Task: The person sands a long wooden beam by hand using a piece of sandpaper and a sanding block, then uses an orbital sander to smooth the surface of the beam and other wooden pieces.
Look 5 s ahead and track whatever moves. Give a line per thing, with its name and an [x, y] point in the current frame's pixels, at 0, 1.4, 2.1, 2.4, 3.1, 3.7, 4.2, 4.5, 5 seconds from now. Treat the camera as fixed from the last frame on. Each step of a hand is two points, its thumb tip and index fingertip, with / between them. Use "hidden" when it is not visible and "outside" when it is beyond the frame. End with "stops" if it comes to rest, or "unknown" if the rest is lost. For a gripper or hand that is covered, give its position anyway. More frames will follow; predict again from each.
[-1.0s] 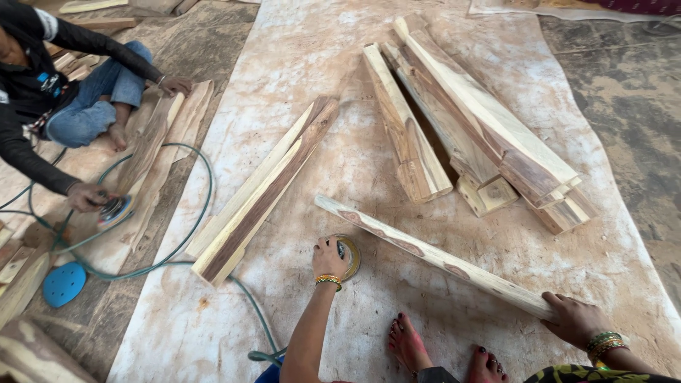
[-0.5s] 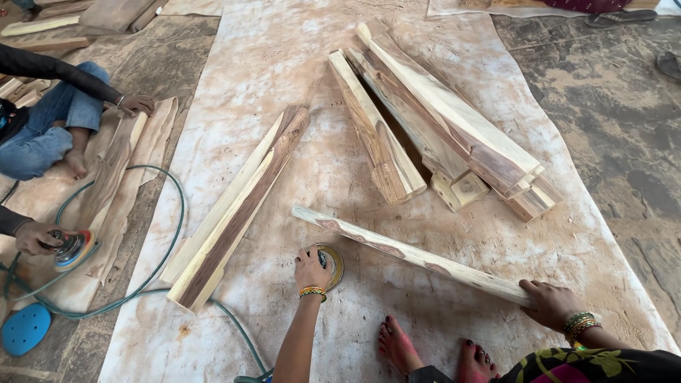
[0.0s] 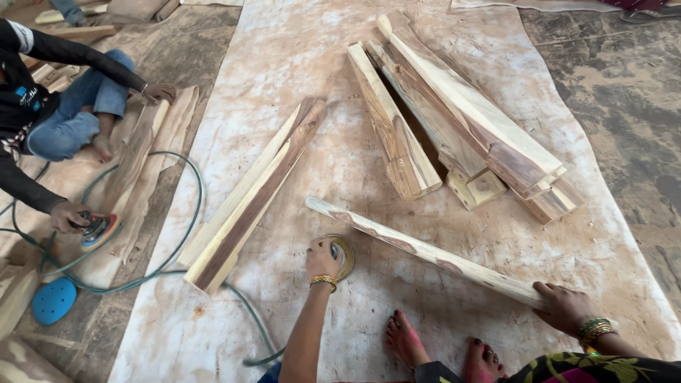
orbital sander with yellow disc: [335, 255] [362, 218] [325, 245] stops
left hand: [339, 251]/[324, 239] [368, 215]/[353, 199] [331, 249]/[313, 228] [331, 245]/[309, 229] stops

